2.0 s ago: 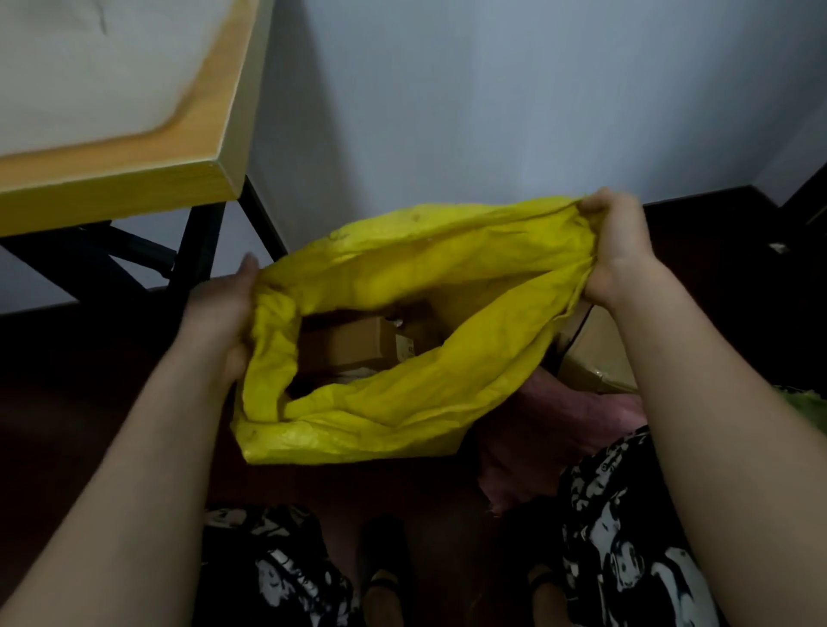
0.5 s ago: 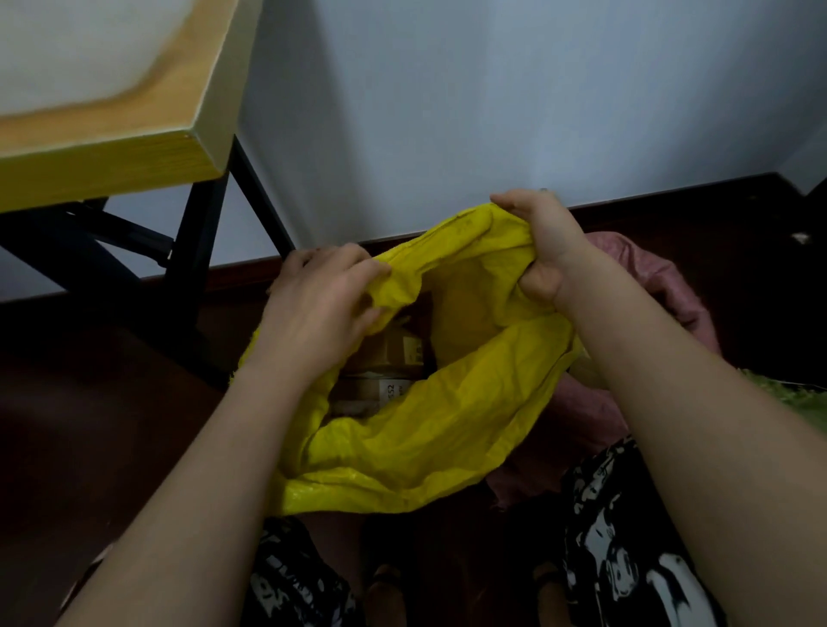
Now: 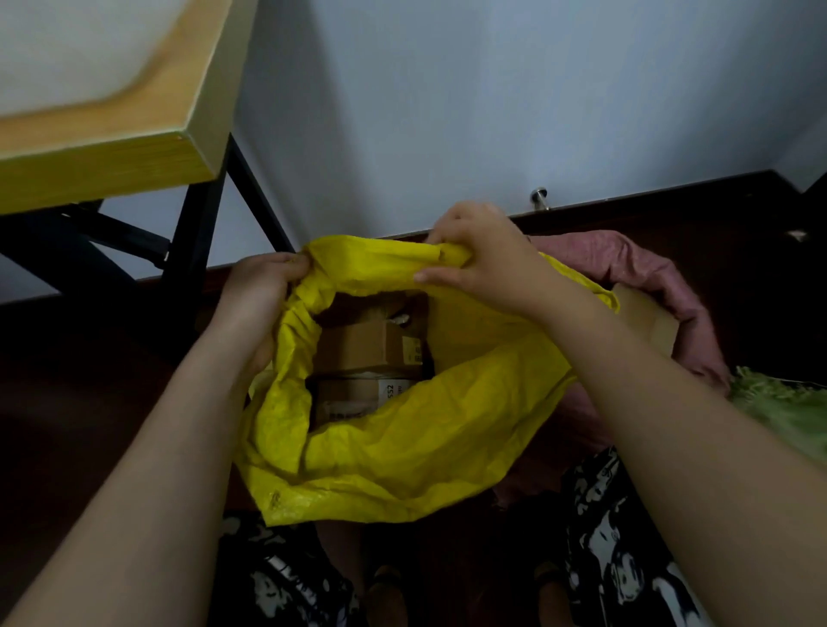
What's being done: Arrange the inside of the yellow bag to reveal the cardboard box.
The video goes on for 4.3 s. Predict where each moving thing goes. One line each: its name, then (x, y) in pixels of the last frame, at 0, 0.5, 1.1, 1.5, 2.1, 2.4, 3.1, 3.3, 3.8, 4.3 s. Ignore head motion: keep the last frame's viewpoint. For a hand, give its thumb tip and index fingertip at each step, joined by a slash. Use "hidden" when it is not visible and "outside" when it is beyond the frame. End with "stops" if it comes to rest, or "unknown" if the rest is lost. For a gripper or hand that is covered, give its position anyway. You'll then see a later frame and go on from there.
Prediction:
yellow woven bag: (407, 381) (408, 381) (397, 363) (398, 368) (390, 377) (398, 371) (387, 361) (387, 367) (374, 364) (385, 349)
left hand: (309, 260)/(325, 268) (369, 302)/(334, 278) (291, 275)/(295, 292) (299, 294)/(297, 305) (307, 253)/(308, 292) (322, 296)/(319, 304) (281, 281)/(295, 297) (281, 282)/(294, 295) (268, 293)/(280, 292) (299, 268)/(303, 305)
right hand: (408, 270)/(428, 257) (450, 215)/(443, 251) (413, 291)/(423, 241) (459, 243)/(450, 261) (458, 219)/(456, 224) (464, 222)/(461, 252) (426, 246)/(452, 220) (434, 293)/(479, 241) (449, 274)/(453, 287) (498, 254)/(495, 257)

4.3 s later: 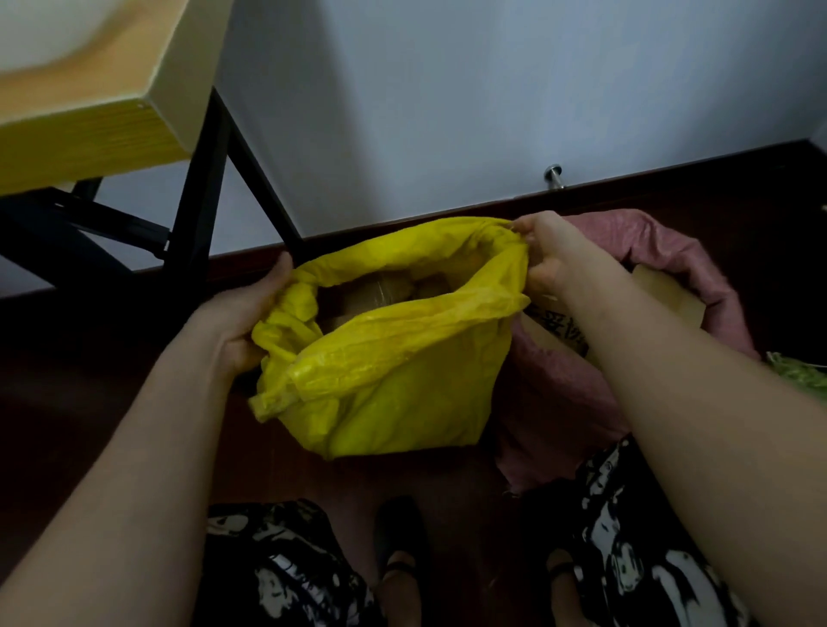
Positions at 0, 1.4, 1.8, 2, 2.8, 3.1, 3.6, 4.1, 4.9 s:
yellow woven bag: (394, 339) (388, 330) (390, 324) (392, 310) (401, 334) (405, 338) (405, 339) (399, 347) (404, 371)
left hand: (301, 256)/(308, 294) (259, 335)/(282, 333) (259, 302)/(274, 312) (271, 317)/(284, 327) (402, 274)/(399, 182) (417, 244)/(416, 233) (419, 251)/(415, 254) (443, 216)/(429, 230) (426, 236)/(417, 246)
right hand: (512, 237)/(509, 240) (518, 251)/(499, 246) (521, 250)/(519, 249) (513, 241)/(497, 227) (482, 251)/(481, 265) (502, 231)/(489, 252) (520, 238)/(498, 239) (446, 260)/(462, 261) (433, 272)/(444, 258)

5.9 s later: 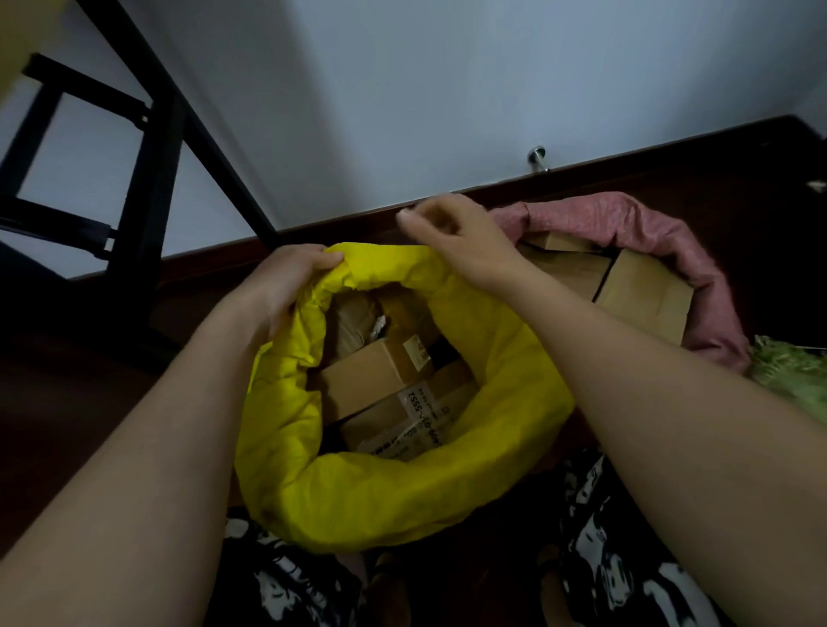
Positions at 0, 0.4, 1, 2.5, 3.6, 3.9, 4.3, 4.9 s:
yellow woven bag: (394, 394) (399, 392) (400, 369) (382, 365) (378, 364) (383, 366) (373, 357) (363, 356)
left hand: (343, 255)/(355, 260) (364, 314)/(330, 262) (290, 270)/(299, 268) (311, 300)/(283, 263) (251, 282)/(259, 304) (247, 280)/(255, 308) (225, 279)/(233, 301) (268, 339)/(198, 340)
right hand: (399, 220)/(413, 220) (401, 232)/(398, 233) (427, 222)/(424, 228) (414, 239)/(420, 236) (452, 216)/(445, 235) (439, 277)/(480, 281) (473, 250)/(466, 256) (453, 250)/(486, 259)

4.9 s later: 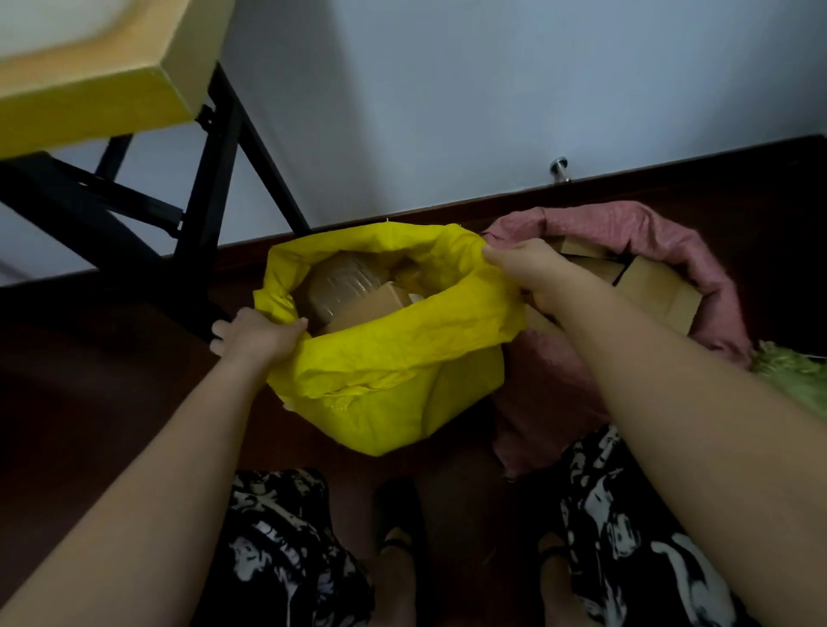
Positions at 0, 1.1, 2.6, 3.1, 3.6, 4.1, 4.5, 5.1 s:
yellow woven bag: (388, 336) (381, 322) (377, 312) (379, 316) (374, 314) (378, 317) (383, 323) (386, 325)
left hand: (305, 316)/(244, 314) (270, 324)/(290, 309) (321, 342)/(290, 370) unknown
right hand: (474, 244)/(504, 255) (506, 254)/(480, 249) (440, 252)/(487, 291) (481, 302)/(480, 295) (476, 238)/(491, 272) (481, 281)/(487, 296) (489, 288)/(496, 292) (444, 266)/(444, 270)

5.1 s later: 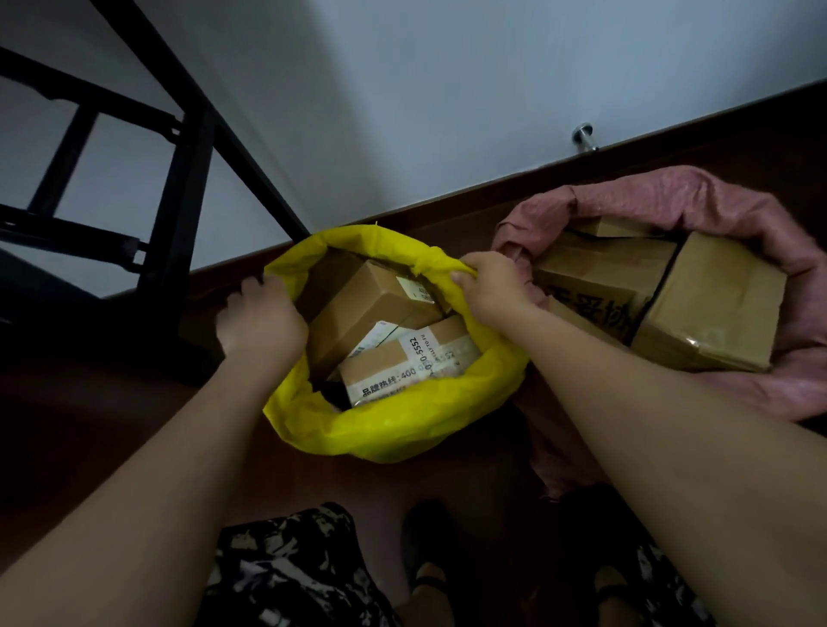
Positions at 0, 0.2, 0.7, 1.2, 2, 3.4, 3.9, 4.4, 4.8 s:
yellow woven bag: (392, 345) (393, 343) (378, 362) (386, 388) (391, 367) (381, 334) stops
left hand: (284, 311)/(268, 286) (324, 249)/(306, 212) (324, 216)/(314, 223) (331, 243)/(343, 238) (304, 269)/(315, 286) (295, 310)/(269, 320) unknown
right hand: (455, 270)/(455, 274) (458, 247)/(454, 260) (476, 232)/(474, 239) (409, 269)/(415, 261) (452, 226)/(467, 246) (454, 260)/(475, 251) unknown

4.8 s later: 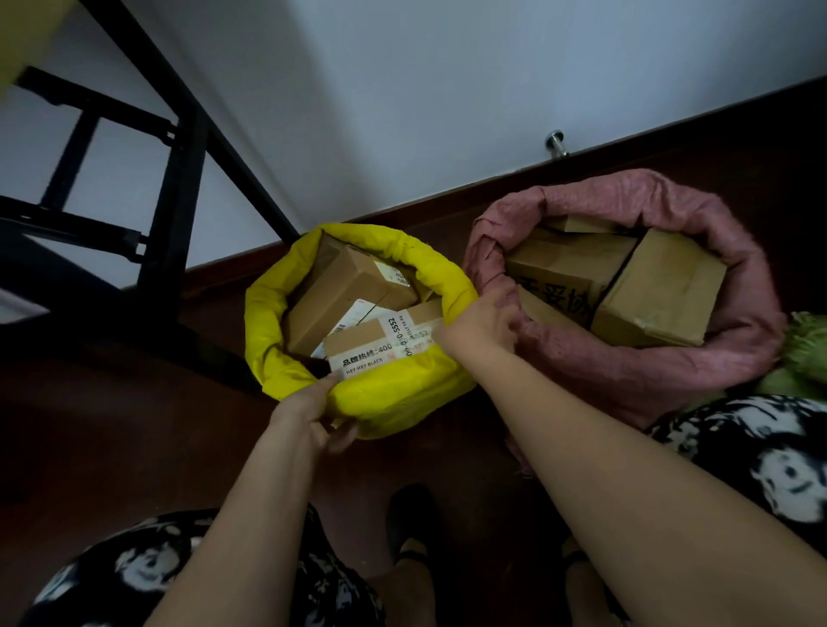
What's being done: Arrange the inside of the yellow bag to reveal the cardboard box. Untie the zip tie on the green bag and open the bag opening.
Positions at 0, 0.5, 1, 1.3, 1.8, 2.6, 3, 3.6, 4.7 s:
yellow woven bag: (362, 330) (360, 325) (359, 327) (359, 326) (357, 327) (339, 321) stops
green woven bag: (799, 362) (799, 362) (799, 362) (799, 362) (799, 362) (799, 362) (799, 362) (799, 362) outside
left hand: (348, 371)/(337, 395) (315, 393)/(323, 375) (288, 374)/(272, 383) (272, 392)/(256, 387) (345, 396)/(364, 378) (585, 273)/(594, 278) outside/(813, 381) outside outside
right hand: (444, 326)/(496, 298) (461, 328)/(457, 323) (454, 310)/(470, 307) (467, 301)/(469, 304) (452, 350)/(459, 322) (666, 293)/(647, 292) outside outside outside

